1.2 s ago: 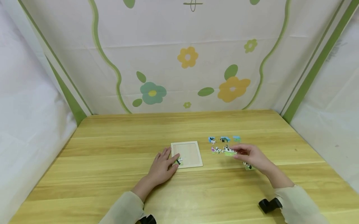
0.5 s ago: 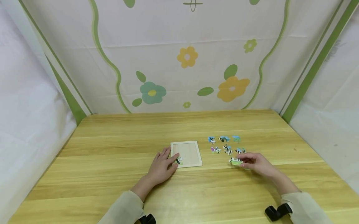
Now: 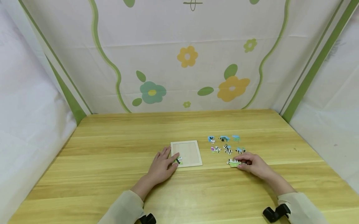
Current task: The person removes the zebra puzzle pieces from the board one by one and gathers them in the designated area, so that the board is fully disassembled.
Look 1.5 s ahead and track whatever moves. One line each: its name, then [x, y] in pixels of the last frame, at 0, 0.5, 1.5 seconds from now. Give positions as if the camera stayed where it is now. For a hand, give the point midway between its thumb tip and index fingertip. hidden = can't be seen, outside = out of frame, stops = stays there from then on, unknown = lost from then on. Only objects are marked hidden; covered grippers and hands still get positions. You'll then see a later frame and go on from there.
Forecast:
right hand: [236, 164] [236, 164] [238, 152]

